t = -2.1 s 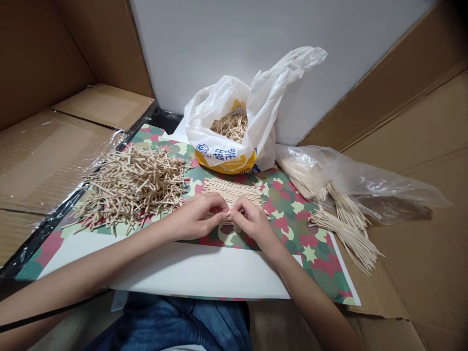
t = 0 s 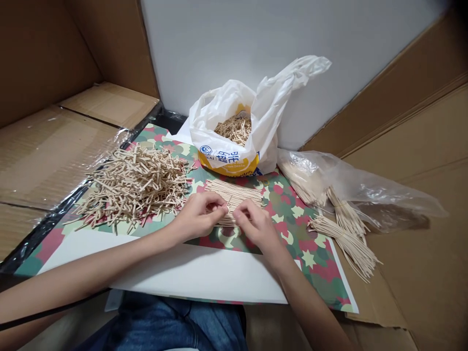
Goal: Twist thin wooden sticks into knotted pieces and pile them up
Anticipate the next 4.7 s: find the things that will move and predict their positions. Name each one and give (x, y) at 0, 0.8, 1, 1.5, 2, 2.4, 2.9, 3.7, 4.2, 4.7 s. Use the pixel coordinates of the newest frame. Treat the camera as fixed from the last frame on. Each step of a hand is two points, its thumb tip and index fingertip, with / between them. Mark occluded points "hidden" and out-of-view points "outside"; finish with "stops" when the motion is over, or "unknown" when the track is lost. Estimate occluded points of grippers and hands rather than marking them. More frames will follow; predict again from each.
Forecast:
thin wooden stick: (230, 210) (231, 208) (231, 208) (232, 213) (227, 219) (232, 216) (230, 217) (230, 210) (126, 154) hidden
left hand: (228, 209)/(226, 215) (231, 211)/(229, 217) (233, 210)/(229, 208) (227, 216)/(228, 216) (221, 207)/(221, 213) (227, 205)/(227, 213) (233, 209)/(227, 217) (227, 202)/(224, 210) (129, 164)/(137, 160) (135, 160)/(144, 132)
right hand: (236, 211)/(236, 217) (235, 214)/(230, 209) (235, 214)/(231, 213) (235, 215)/(237, 224) (234, 218)/(235, 231) (238, 217)/(239, 228) (234, 218)/(236, 229) (238, 213)/(238, 216) (246, 203)/(246, 208) (246, 202)/(244, 204)

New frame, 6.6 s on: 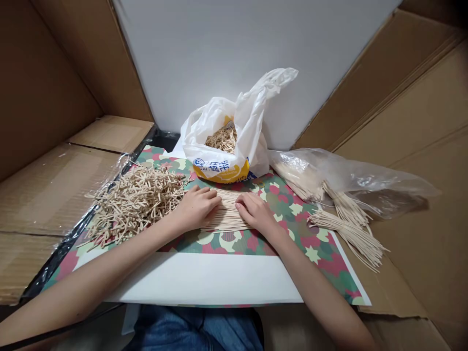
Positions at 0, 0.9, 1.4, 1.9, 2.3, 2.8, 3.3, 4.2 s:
left hand: (215, 209)/(214, 208) (222, 214)/(220, 219) (223, 211)/(229, 209) (226, 212)/(227, 211) (223, 207)/(223, 209) (216, 204)/(215, 206) (225, 215)/(224, 220) (232, 220)/(230, 220)
right hand: (239, 205)/(238, 209) (230, 215)/(231, 219) (233, 216)/(235, 220) (227, 217)/(227, 219) (228, 218)/(226, 223) (241, 217)/(243, 219) (232, 214)/(232, 219) (234, 223)/(235, 229)

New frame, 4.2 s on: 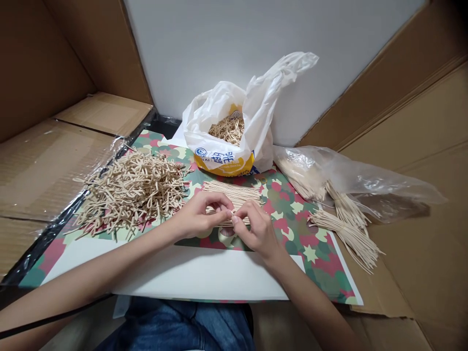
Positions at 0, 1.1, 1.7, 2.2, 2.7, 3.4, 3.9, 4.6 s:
thin wooden stick: (233, 214) (228, 231) (234, 215) (230, 214) (229, 214) (231, 217) (233, 215) (228, 218)
left hand: (236, 214)/(233, 214) (230, 234)/(234, 221) (228, 215)/(229, 214) (223, 212)/(221, 215) (229, 214)/(224, 218) (232, 219)/(229, 223) (230, 215)/(232, 217) (225, 213)/(224, 218)
right hand: (237, 217)/(237, 224) (226, 232)/(231, 232) (235, 214)/(240, 217) (236, 209)/(235, 216) (234, 216)/(234, 222) (234, 222)/(228, 220) (235, 218)/(236, 223) (234, 218)/(237, 226)

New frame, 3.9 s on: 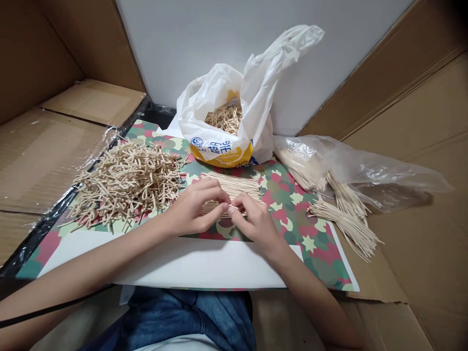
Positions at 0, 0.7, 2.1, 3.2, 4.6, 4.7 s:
thin wooden stick: (230, 206) (225, 209) (229, 209) (227, 211) stops
left hand: (226, 206)/(228, 208) (221, 204)/(220, 208) (225, 210)/(220, 204) (225, 209)/(222, 214) (222, 209)/(218, 215) (222, 205)/(216, 213)
right hand: (232, 209)/(232, 214) (231, 208)/(234, 217) (235, 210)/(236, 218) (233, 211)/(235, 219) (229, 215)/(230, 224) (231, 213)/(234, 224)

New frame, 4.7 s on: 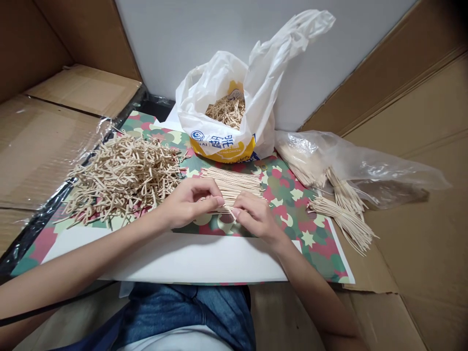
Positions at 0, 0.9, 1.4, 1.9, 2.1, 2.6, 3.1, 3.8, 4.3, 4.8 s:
thin wooden stick: (229, 211) (231, 196) (233, 202) (220, 193) (210, 190) (160, 165) hidden hidden hidden hidden
thin wooden stick: hidden hidden hidden hidden hidden hidden hidden (223, 189) (225, 207) (228, 199)
left hand: (226, 201)/(219, 209) (222, 191)/(220, 196) (228, 204)/(224, 208) (217, 196)/(220, 193) (204, 195)/(211, 191) (162, 176)/(167, 170) (207, 181)/(202, 185) (213, 189)/(210, 192) (220, 206)/(217, 214) (227, 202)/(236, 193)
right hand: (234, 209)/(237, 221) (243, 202)/(242, 214) (241, 200)/(242, 211) (246, 190)/(239, 194) (248, 186)/(242, 190) (238, 187)/(235, 188) (243, 185)/(240, 189) (237, 189)/(234, 189) (231, 205)/(234, 213) (229, 202)/(228, 210)

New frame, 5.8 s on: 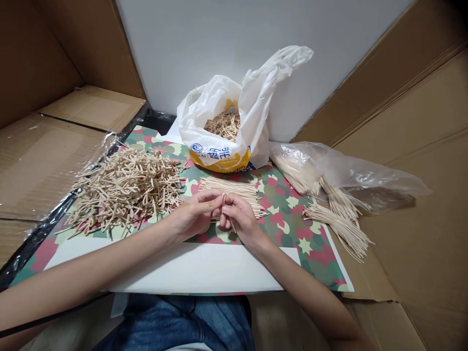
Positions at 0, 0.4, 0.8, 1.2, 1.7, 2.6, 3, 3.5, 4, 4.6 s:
thin wooden stick: (224, 200) (227, 205) (226, 203) (225, 203) (228, 208) (225, 215) (224, 219) (229, 210) (223, 206) (225, 205)
left hand: (228, 201)/(228, 204) (215, 193)/(213, 189) (221, 202)/(222, 207) (224, 207)/(226, 213) (229, 206)/(226, 207) (228, 219)/(225, 221) (228, 215)/(225, 222) (228, 213)/(227, 213) (220, 207)/(220, 209) (226, 206)/(223, 212)
right hand: (222, 208)/(221, 209) (232, 211)/(232, 218) (233, 203)/(235, 207) (228, 206)/(230, 210) (232, 211)/(236, 218) (227, 218)/(232, 221) (230, 216)/(233, 222) (230, 210)/(234, 215) (222, 213)/(224, 216) (231, 208)/(229, 208)

